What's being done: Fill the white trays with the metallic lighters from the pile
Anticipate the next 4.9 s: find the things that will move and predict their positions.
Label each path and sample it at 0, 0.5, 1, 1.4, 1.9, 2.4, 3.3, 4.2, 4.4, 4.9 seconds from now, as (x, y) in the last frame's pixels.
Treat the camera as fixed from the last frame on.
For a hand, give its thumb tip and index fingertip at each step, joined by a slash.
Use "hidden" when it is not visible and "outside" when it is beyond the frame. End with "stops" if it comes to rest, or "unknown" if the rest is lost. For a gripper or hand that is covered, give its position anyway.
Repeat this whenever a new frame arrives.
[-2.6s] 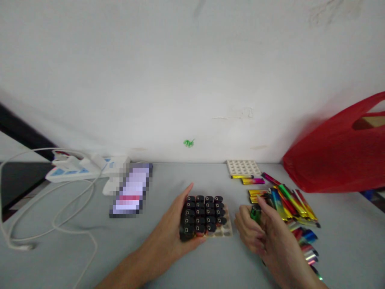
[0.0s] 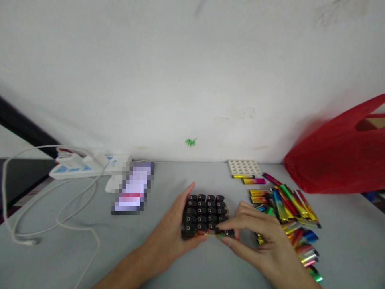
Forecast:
blue and gold metallic lighter: hidden hidden (256, 210) (256, 210) (250, 214) (241, 211) (251, 206) (258, 217) stops
right hand: (222, 236)/(218, 232) (225, 232)/(219, 227) (226, 232)/(218, 228) (249, 205)/(246, 195) (243, 208)/(254, 200) (237, 216)/(237, 203) (244, 198)/(240, 190) (252, 200)/(259, 235) (255, 196)/(261, 232) (253, 200)/(264, 234)

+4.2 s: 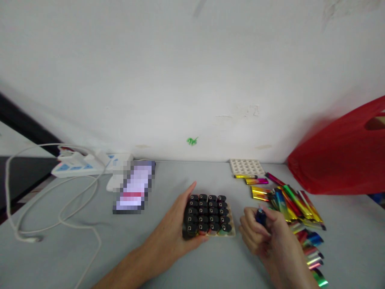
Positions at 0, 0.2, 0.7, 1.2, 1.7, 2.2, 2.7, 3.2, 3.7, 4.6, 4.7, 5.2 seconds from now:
blue and gold metallic lighter: (260, 218) (262, 215) (262, 216) (244, 208) (234, 205) (232, 205) (230, 199) stops
red and gold metallic lighter: (260, 190) (260, 190) (260, 190) (260, 190) (260, 190) (260, 190) (260, 190) (240, 200) (240, 207) (255, 204) (256, 203) (269, 212)
right hand: (255, 201)/(262, 236) (258, 196)/(264, 233) (256, 200)/(267, 235) (240, 204)/(234, 200) (237, 210)/(230, 196) (237, 212)/(226, 200) (249, 207)/(246, 187) (249, 210)/(240, 192) (241, 204)/(240, 206) (254, 196)/(243, 196) (258, 194)/(243, 195) (265, 194)/(276, 232)

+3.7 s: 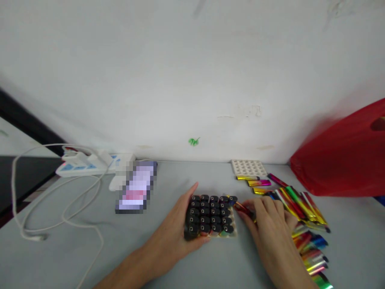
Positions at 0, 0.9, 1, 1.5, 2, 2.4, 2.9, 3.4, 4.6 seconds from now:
red and gold metallic lighter: (242, 208) (258, 206) (258, 204) (272, 213) (269, 216) (269, 213) (268, 208) (245, 208) (238, 209)
right hand: (243, 205)/(242, 206) (256, 197)/(245, 197) (260, 195)/(245, 196) (268, 195)/(279, 234) (261, 199)/(273, 235) (266, 197)/(276, 234) (268, 193)/(266, 223) (242, 208)/(243, 208) (237, 213)/(234, 210)

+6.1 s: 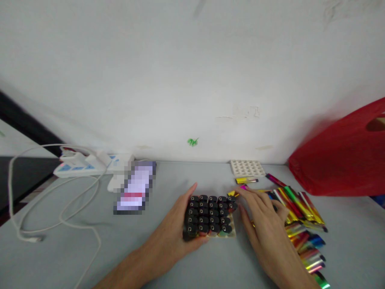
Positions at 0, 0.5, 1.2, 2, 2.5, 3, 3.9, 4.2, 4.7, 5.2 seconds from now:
magenta and gold metallic lighter: (239, 191) (231, 198) (232, 200) (251, 208) (261, 213) (268, 218) (267, 217) (267, 210) (243, 215) (237, 212)
right hand: (245, 207)/(234, 191) (242, 207)/(236, 200) (239, 206)/(236, 204) (257, 194)/(250, 193) (258, 194)/(242, 192) (261, 199)/(272, 237) (260, 201)/(271, 235) (267, 193)/(263, 226) (237, 213)/(233, 213) (238, 216)/(237, 213)

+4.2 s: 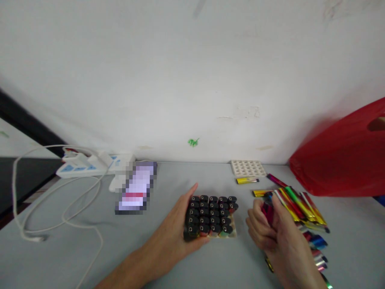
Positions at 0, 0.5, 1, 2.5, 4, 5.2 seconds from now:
magenta and gold metallic lighter: (268, 210) (243, 215) (237, 212) stops
silver and gold metallic lighter: (248, 181) (248, 181) (248, 181) (248, 210) (276, 213) (279, 211)
right hand: (267, 194)/(264, 226) (238, 214)/(233, 213) (239, 216)/(238, 213) (247, 203)/(248, 197) (277, 190)/(282, 232) (280, 194)/(285, 232)

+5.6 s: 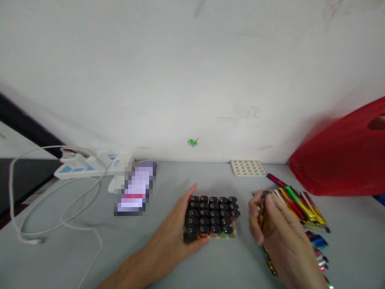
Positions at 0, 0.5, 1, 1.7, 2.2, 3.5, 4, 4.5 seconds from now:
silver and gold metallic lighter: (264, 210) (249, 234) (246, 234) (242, 225) (243, 227) (236, 220) stops
right hand: (265, 195)/(250, 203) (250, 233)/(240, 227) (237, 236)/(232, 231) (238, 228)/(232, 224) (239, 229)/(234, 224) unknown

